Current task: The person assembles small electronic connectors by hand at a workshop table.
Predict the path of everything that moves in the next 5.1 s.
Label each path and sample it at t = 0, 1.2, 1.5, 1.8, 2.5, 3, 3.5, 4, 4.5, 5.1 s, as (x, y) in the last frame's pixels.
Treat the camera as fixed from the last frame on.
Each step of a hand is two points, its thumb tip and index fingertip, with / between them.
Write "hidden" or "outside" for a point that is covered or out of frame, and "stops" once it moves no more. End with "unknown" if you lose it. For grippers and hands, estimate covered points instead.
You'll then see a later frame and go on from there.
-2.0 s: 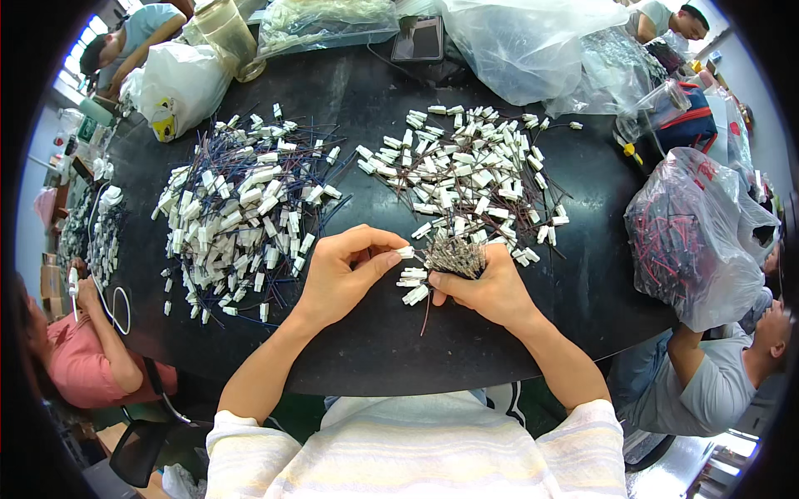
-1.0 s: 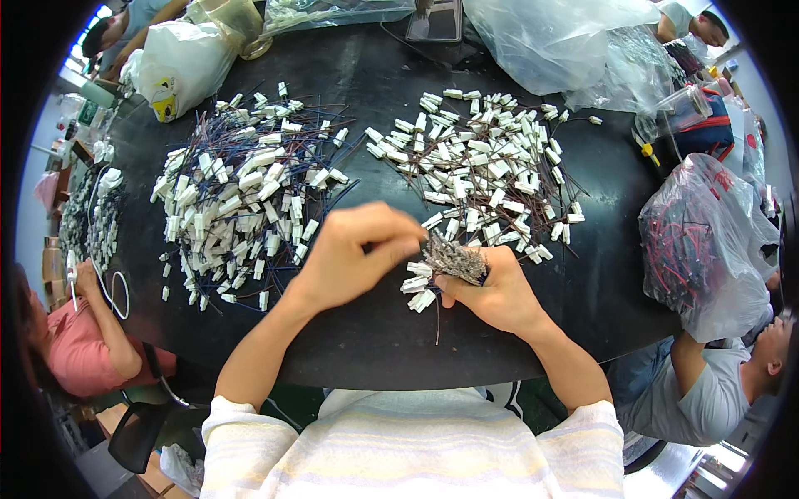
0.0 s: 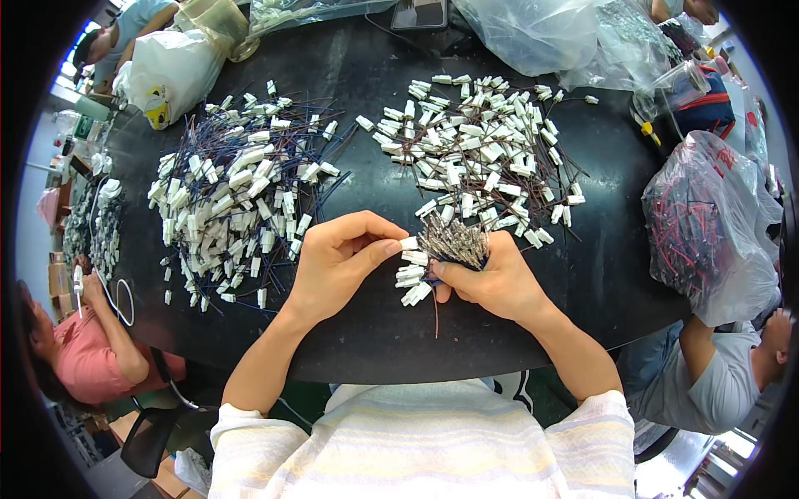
bundle of blue wires with metal terminals: (454, 246) (459, 239) (462, 236) (460, 245) (467, 237) (471, 240) (488, 229) (527, 213) (538, 211) (491, 251)
bunch of wired white connectors: (413, 277) (418, 267) (420, 264) (420, 265) (420, 266) (408, 248) (367, 233) (134, 154) hidden hidden
white connector with brown wire: (408, 243) (420, 252) (424, 254) (425, 258) (423, 259) hidden hidden hidden hidden hidden
white connector with brown wire: hidden hidden hidden hidden hidden hidden hidden (442, 266) (450, 250) (404, 250)
left hand: (397, 244)/(403, 237) (409, 264)/(411, 254) (411, 265)/(412, 252) (411, 264)/(417, 254) (409, 268)/(409, 256) (431, 248)/(423, 233) (392, 223)/(389, 213) (147, 125)/(151, 135) (436, 258)/(433, 235) (400, 259)/(403, 242)
right hand: (437, 267)/(432, 272) (446, 262)/(439, 265) (447, 261)/(440, 262) (443, 265)/(437, 264) (439, 263)/(443, 260) (438, 261)/(434, 255) (451, 247)/(447, 245) (492, 223)/(488, 222) (495, 214)/(497, 213) (452, 259)/(453, 257)

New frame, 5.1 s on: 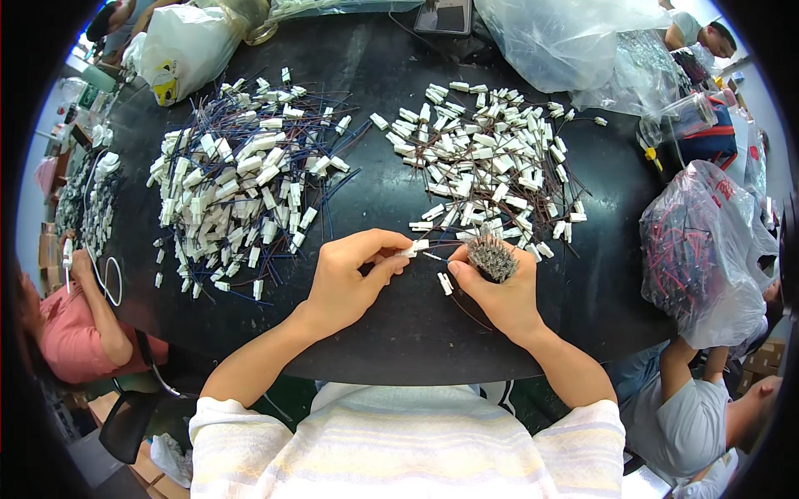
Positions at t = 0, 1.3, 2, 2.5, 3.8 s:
bundle of blue wires with metal terminals: (493, 261) (486, 246) (477, 257) stops
white connector with brown wire: (444, 283) (417, 279) (420, 270) (427, 276) (431, 278)
left hand: (402, 260)/(406, 244) (415, 285)/(419, 273) (415, 267)/(419, 258) (422, 279)/(425, 272) (407, 262)/(411, 251)
right hand: (454, 265)/(455, 263) (455, 264)/(460, 263) (446, 284)/(454, 279) (445, 280)/(450, 273) (448, 272)/(446, 273)

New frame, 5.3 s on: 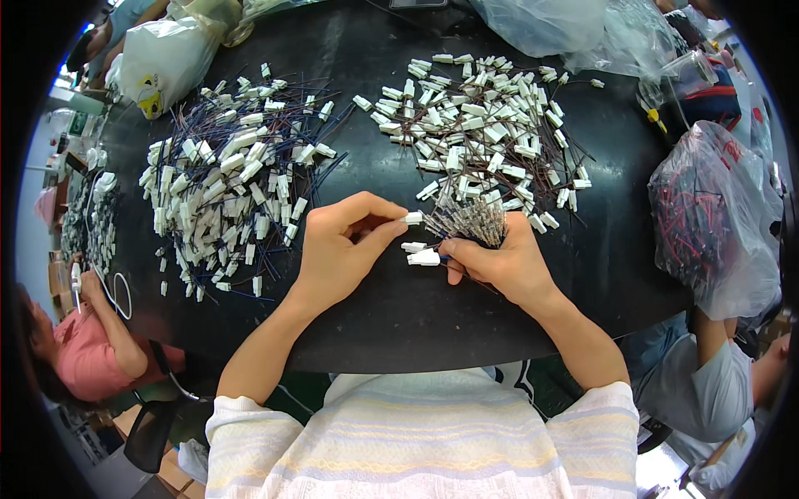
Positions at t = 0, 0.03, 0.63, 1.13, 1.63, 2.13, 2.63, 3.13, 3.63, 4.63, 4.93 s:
bundle of blue wires with metal terminals: (472, 226) (473, 225) (474, 233) (472, 224) (463, 242) (476, 217) (470, 230) (466, 234) (470, 228) (462, 236) (465, 233)
white connector with brown wire: (413, 218) (412, 220) (410, 227) (418, 239) (429, 254) (434, 238) (428, 250) (426, 255) (428, 248) hidden hidden
white connector with brown wire: (427, 191) (427, 191) (427, 191) (427, 191) (427, 191) (406, 199) (400, 222) (402, 225) (405, 232) (415, 251) (408, 252)
left hand: (399, 228)/(400, 215) (399, 230)/(399, 219) (389, 238)/(396, 225) (395, 247)/(402, 238) (406, 258)/(415, 255) (399, 210)/(401, 197) (390, 231)/(392, 218) (385, 233)/(392, 225) (389, 236)/(396, 230) (393, 254)/(404, 247) (388, 144)/(394, 129)

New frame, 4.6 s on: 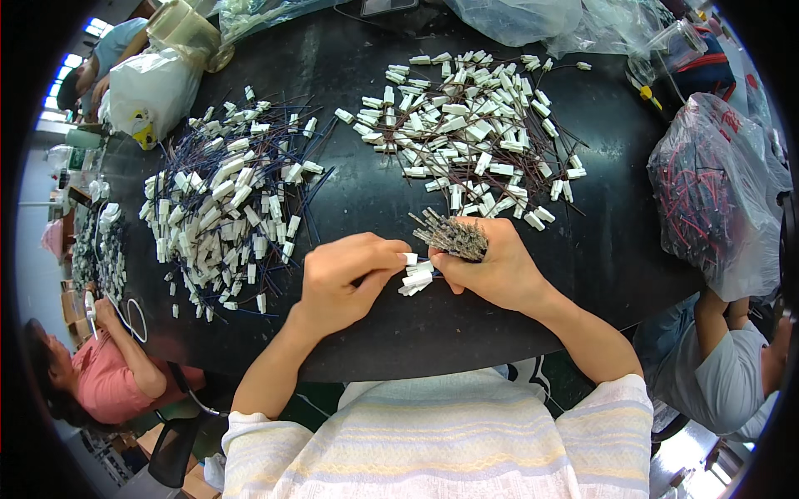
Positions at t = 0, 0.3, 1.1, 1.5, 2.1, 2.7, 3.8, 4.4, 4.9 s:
white connector with brown wire: hidden (379, 149) (397, 240) (406, 256) (407, 256) hidden hidden hidden hidden
white connector with brown wire: hidden hidden hidden hidden (366, 177) (398, 235) (413, 255) (405, 254) hidden
white connector with brown wire: (343, 116) (343, 116) (343, 116) (343, 116) (343, 116) (343, 116) (343, 116) (343, 128) (398, 234)
left hand: (389, 264)/(398, 256) (375, 154)/(379, 139) (384, 248)/(393, 233) (392, 259)/(406, 245) (360, 191)/(370, 170) (391, 237)/(392, 226) (399, 262)/(406, 252) (339, 130)/(343, 119) (388, 236)/(402, 226)

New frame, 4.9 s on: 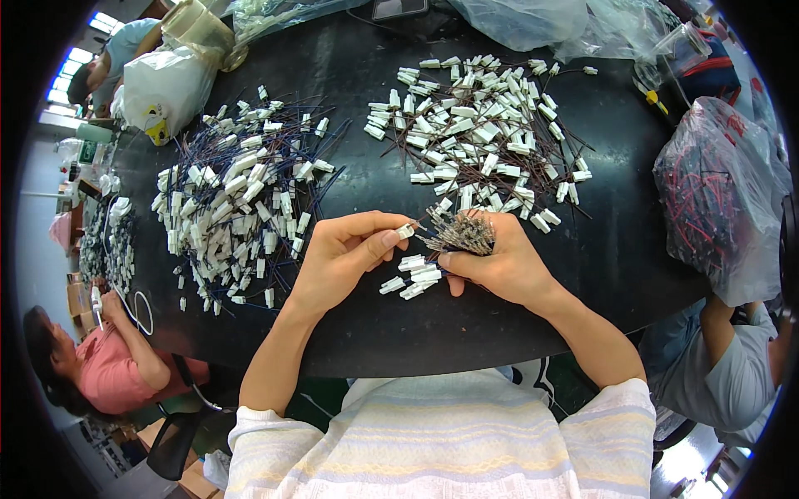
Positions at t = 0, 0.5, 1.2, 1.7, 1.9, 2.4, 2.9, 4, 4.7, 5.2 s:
bundle of blue wires with metal terminals: (463, 235) (466, 234) (461, 238) (466, 222) (467, 227) (458, 238) (463, 234) (466, 229) (463, 230) (473, 217)
white connector with brown wire: (404, 231) (411, 247) (426, 259) (421, 245) hidden hidden hidden hidden hidden hidden
white connector with brown wire: (375, 131) (375, 131) (375, 131) (378, 168) (401, 227) (402, 232) (401, 232) (422, 250) hidden hidden
white connector with brown wire: hidden hidden hidden hidden (376, 121) (376, 121) (376, 121) (376, 121) (376, 121) (387, 193)
left hand: (395, 234)/(409, 224) (403, 251)/(416, 237) (423, 264)/(426, 252) (376, 170)/(383, 159) (396, 227)/(400, 217) (399, 234)/(402, 223) (396, 232)/(399, 219) (414, 253)/(419, 242) (406, 233)/(410, 226) (384, 197)/(386, 191)
right hand: (443, 259)/(447, 256) (447, 258)/(447, 254) (446, 259)/(444, 258) (448, 245)/(446, 244) (448, 253)/(448, 249) (443, 260)/(444, 255) (443, 256)/(444, 254) (450, 252)/(446, 253) (442, 255)/(443, 253) (448, 239)/(446, 238)

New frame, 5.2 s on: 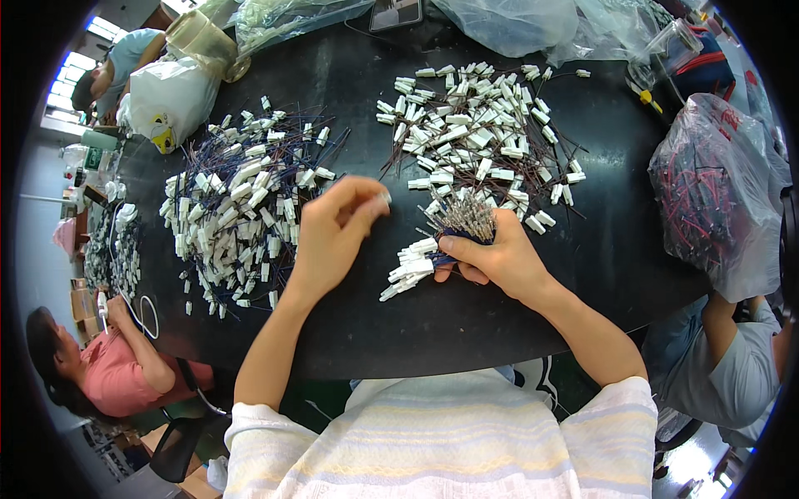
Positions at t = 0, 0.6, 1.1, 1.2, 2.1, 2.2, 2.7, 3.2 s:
bundle of blue wires with metal terminals: (467, 221) (456, 235) (452, 243) (453, 239) (454, 237) (454, 236) (456, 231) (462, 233)
white connector with brown wire: (383, 200) (403, 247) (421, 268) hidden hidden hidden hidden hidden
white connector with brown wire: (385, 119) (385, 119) (385, 119) (385, 119) (384, 233) (384, 235) (393, 246) (403, 252)
left hand: (381, 204)/(383, 198) (400, 247)/(408, 238) (417, 272)/(415, 262) (414, 263)/(413, 254) (388, 241)/(388, 227) (386, 242)/(387, 227) (395, 252)/(396, 238) (398, 253)/(402, 249)
right hand: (443, 243)/(440, 242) (434, 258)/(433, 255) (433, 269)/(430, 262) (433, 263)/(431, 259) (437, 263)/(438, 258) (436, 261)/(437, 259) stops

